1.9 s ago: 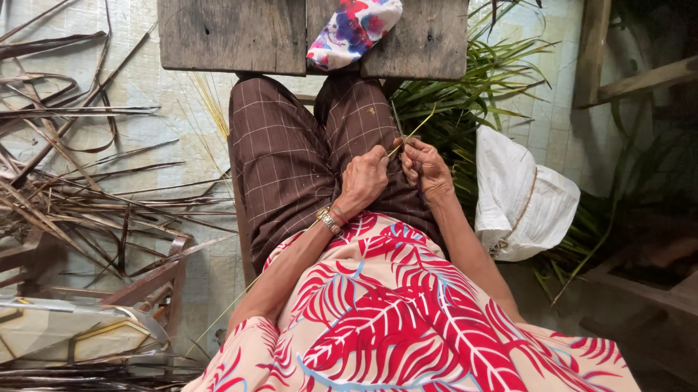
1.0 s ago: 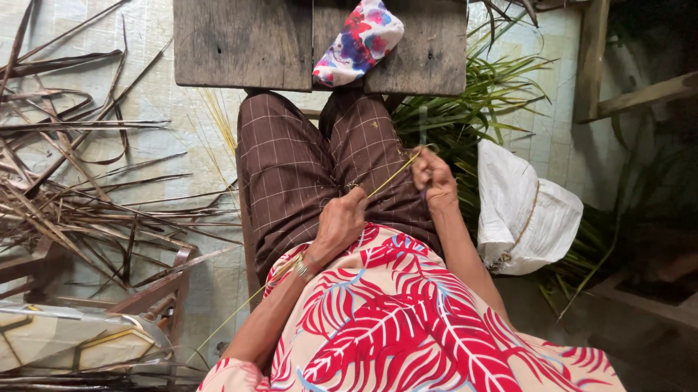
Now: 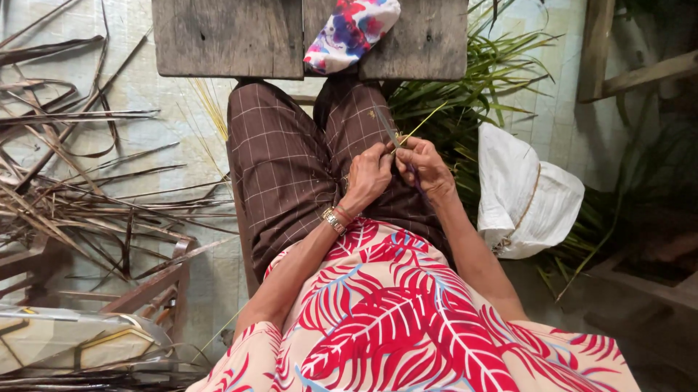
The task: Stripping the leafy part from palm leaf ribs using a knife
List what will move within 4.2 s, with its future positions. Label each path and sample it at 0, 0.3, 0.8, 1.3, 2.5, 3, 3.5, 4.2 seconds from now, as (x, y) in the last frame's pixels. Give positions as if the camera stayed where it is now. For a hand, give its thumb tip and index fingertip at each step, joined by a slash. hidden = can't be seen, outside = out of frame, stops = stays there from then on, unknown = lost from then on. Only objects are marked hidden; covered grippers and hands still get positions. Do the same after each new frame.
knife with purple handle: (400, 150) (404, 146) (403, 139) (400, 138) (398, 152) (423, 141) (395, 153) (400, 142)
thin yellow palm rib: (376, 163) (376, 167) (349, 198) (346, 205) (336, 197) (308, 212) (348, 189) (330, 211)
left hand: (390, 154)/(391, 156) (384, 161)/(386, 164) (365, 186)/(368, 191) (358, 197)/(364, 201) (376, 169)/(376, 170) (332, 196)/(331, 198) (386, 162)/(387, 158) (362, 188)/(365, 187)
right hand: (396, 151)/(392, 141) (399, 144)/(394, 141) (400, 142)/(393, 144) (400, 142)/(393, 143) (394, 152)/(389, 147) (419, 135)/(413, 136) (391, 155)/(387, 142) (398, 147)/(391, 146)

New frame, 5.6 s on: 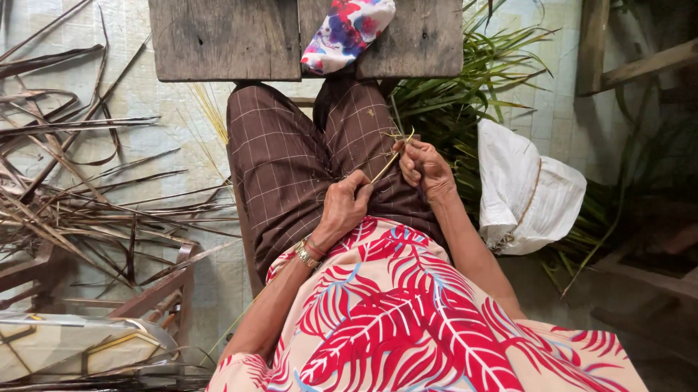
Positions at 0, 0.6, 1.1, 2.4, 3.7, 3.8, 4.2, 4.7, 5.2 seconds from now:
knife with purple handle: (405, 142) (409, 144) (397, 151) (415, 137) (428, 135) (428, 135) (428, 135) (430, 141) (446, 137)
thin yellow palm rib: (344, 209) (320, 208) (331, 211) (288, 211) (187, 185) (185, 175) hidden hidden hidden
left hand: (370, 187)/(370, 187) (344, 188)/(345, 184) (376, 172)/(377, 171) (311, 180)/(314, 187) (182, 200)/(181, 190) (189, 203)/(182, 195) (209, 203)/(199, 195) (217, 205)/(219, 198) (253, 195)/(207, 192)
right hand: (404, 145)/(395, 144) (406, 146)/(398, 142) (394, 154)/(390, 145) (414, 139)/(410, 144) (426, 136)/(422, 138) (427, 137)/(423, 138) (427, 138)/(423, 139) (428, 134)/(432, 133) (438, 146)/(437, 139)

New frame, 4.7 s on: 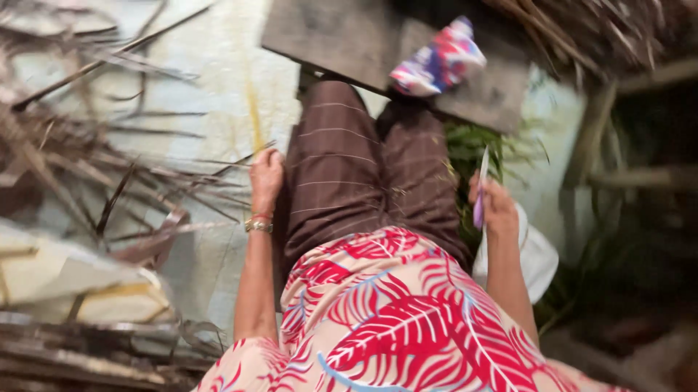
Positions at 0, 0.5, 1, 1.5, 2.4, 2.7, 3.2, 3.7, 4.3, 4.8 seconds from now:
knife with purple handle: (481, 187) (487, 192) (471, 201) (454, 194) (517, 209) (509, 199) (520, 220) (484, 231) (478, 238) (477, 241)
green palm leaf with rib: hidden hidden hidden hidden (514, 235) (528, 230) (561, 194) (601, 157) (608, 162) (601, 165)
left hand: (276, 153)/(277, 148) (333, 158)/(298, 134) (338, 149)/(305, 124) (347, 149)/(323, 117) (422, 153)/(431, 129) (491, 166)/(484, 201) (507, 210)/(501, 223) (478, 183)/(474, 181) stops
right hand: (482, 181)/(487, 182) (477, 197)/(477, 190) (461, 205)/(460, 205) (452, 197)/(452, 193) (502, 212)/(499, 212) (491, 200)/(491, 200) (501, 219)/(505, 213) (483, 239)/(472, 241) (475, 246)/(465, 250) (476, 246)/(467, 250)

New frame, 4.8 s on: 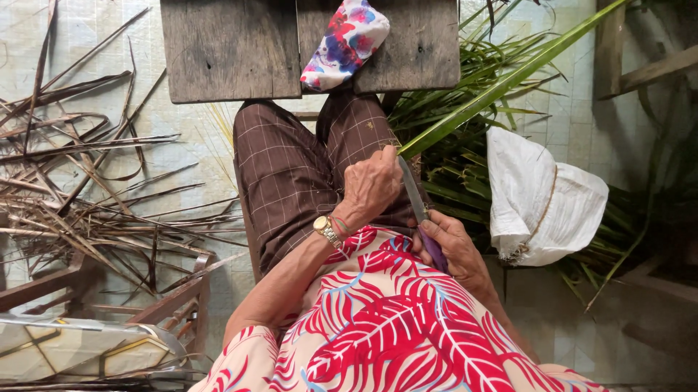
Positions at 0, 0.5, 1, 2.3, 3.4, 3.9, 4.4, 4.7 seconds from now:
knife with purple handle: (421, 215) (414, 209) (419, 173) (421, 138) (424, 139) (470, 125) (557, 155) (550, 157)
green palm leaf with rib: (502, 85) (477, 77) (492, 84) (424, 133) (375, 169) (337, 187) (293, 152) (324, 124)
left hand: (396, 161)/(390, 162) (386, 162)/(383, 163) (396, 168)/(392, 167) (381, 154)/(383, 145) (389, 165)/(394, 157) (347, 181)/(348, 179) (295, 145)/(297, 153) (331, 121)/(332, 127)
right hand: (422, 221)/(415, 228) (414, 214)/(410, 221) (417, 178)/(416, 183) (426, 153)/(430, 135) (425, 156)/(432, 137) (467, 139)/(477, 122) (550, 153)/(563, 143) (537, 162)/(536, 160)

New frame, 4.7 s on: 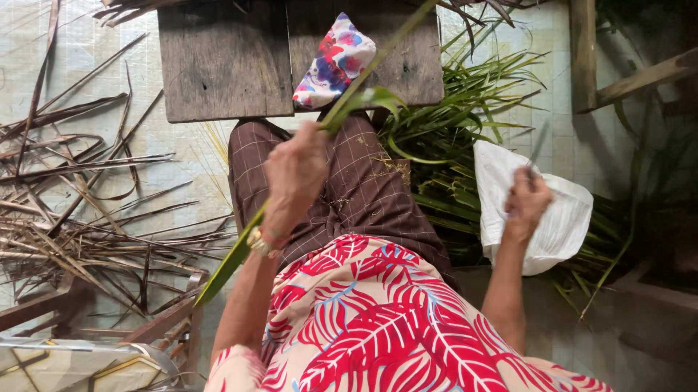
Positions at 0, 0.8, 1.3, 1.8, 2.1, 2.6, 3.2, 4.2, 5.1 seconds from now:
knife with purple handle: (532, 166) (453, 150) (504, 146) (559, 190) (590, 189) (552, 79) (397, 173) stops
green palm leaf with rib: (316, 136) (443, 135) (432, 118) (376, 127) (405, 107) (391, 99) (437, 92) (431, 84) (419, 93)
green leaf blade strip: hidden hidden (467, 146) (508, 184) (584, 147) (519, 74) hidden hidden hidden
left hand: (323, 134)/(324, 139) (401, 187)/(401, 168) (362, 180)/(370, 186) (362, 175)/(374, 182) (353, 182)/(353, 188) (347, 175)/(349, 178) (381, 165)/(385, 167) (381, 167)/(384, 176) (367, 192)/(367, 198)
right hand: (520, 170)/(519, 168) (421, 149)/(428, 174) (472, 142)/(469, 173) (492, 193)/(498, 190) (575, 159)/(599, 176) (514, 55)/(540, 55) (398, 176)/(394, 159) (384, 177)/(385, 166) (386, 170)/(387, 160)

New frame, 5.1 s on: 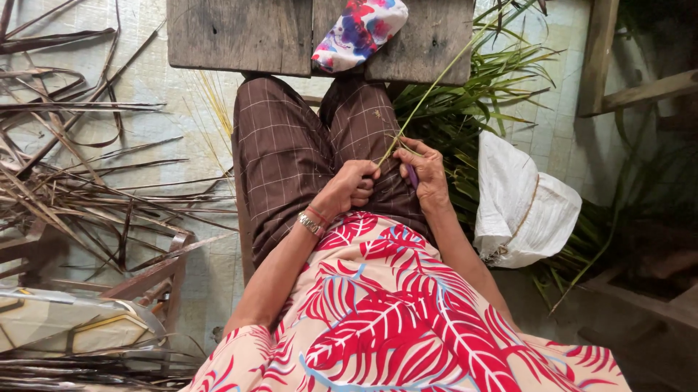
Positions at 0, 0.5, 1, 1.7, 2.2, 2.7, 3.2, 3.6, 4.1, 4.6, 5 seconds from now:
green palm leaf with rib: (447, 70) (449, 76) (449, 82) (446, 83) (438, 92) (424, 113) (413, 129) (402, 135) (395, 146) (392, 148) (384, 158)
left hand: (379, 169)/(379, 175) (387, 160)/(385, 166) (386, 148)/(388, 152) (377, 160)/(379, 163) (374, 172)/(376, 176) (347, 190)/(349, 195) (390, 148)/(392, 150) (377, 161)/(377, 163) (362, 178)/(365, 182) (390, 152)/(388, 152) (381, 159)/(381, 162)

